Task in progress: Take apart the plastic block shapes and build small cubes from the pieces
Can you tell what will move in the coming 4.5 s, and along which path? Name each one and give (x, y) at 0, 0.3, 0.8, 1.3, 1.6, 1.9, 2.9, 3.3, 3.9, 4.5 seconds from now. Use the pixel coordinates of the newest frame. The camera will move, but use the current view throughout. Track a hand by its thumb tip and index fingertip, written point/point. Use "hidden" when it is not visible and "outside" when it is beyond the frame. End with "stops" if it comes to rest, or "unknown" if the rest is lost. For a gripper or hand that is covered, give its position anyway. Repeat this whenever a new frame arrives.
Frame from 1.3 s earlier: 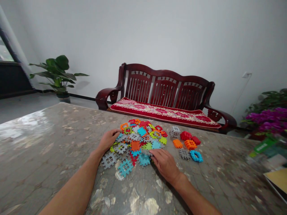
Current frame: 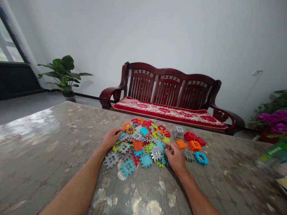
small red frame block: hidden hidden hidden hidden (166, 133) (166, 133) (166, 133) (163, 134) (164, 139) (165, 140)
right hand: (167, 149)/(164, 144) (163, 152)/(160, 147) (162, 149)/(157, 143) (163, 146)/(160, 140) (159, 149)/(155, 143) (161, 148)/(156, 144) (164, 141)/(159, 136) (165, 138)/(163, 132) (165, 142)/(164, 137) (166, 143)/(163, 139)

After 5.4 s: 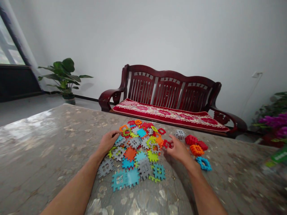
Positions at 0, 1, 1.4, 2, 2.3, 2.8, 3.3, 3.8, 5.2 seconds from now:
small red frame block: (167, 145) (163, 146) (187, 134) (192, 138) stops
small red frame block: (162, 131) (162, 131) (162, 131) (162, 131) (162, 131) (162, 131) (161, 131) (163, 134) (195, 135)
right hand: (169, 148)/(168, 135) (165, 151)/(162, 137) (187, 139)/(188, 126) (196, 141)/(193, 131) (195, 141)/(194, 132) (185, 135)/(180, 129) (162, 133)/(160, 133) (167, 132)/(165, 134) (194, 138)/(197, 129)

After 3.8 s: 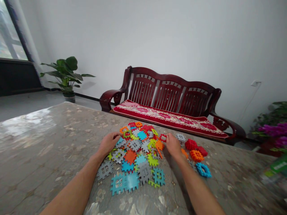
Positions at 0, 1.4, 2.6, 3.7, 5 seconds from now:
small red frame block: (163, 138) (195, 140) (192, 143) stops
small gray frame block: (155, 153) (155, 153) (156, 153) (161, 151) (161, 152)
right hand: (167, 136)/(165, 137) (194, 143)/(197, 134) (154, 157)/(158, 145) (166, 152)/(165, 145) (166, 152)/(166, 145)

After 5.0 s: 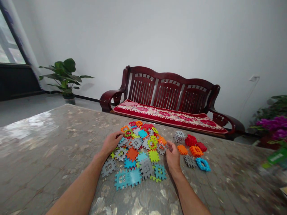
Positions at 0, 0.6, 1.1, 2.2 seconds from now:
left hand: (122, 136)/(125, 135) (129, 140)/(130, 138) (129, 140)/(130, 140) (129, 138)/(130, 138)
right hand: (167, 149)/(166, 142) (166, 150)/(164, 143) (168, 152)/(165, 143) (158, 152)/(156, 144)

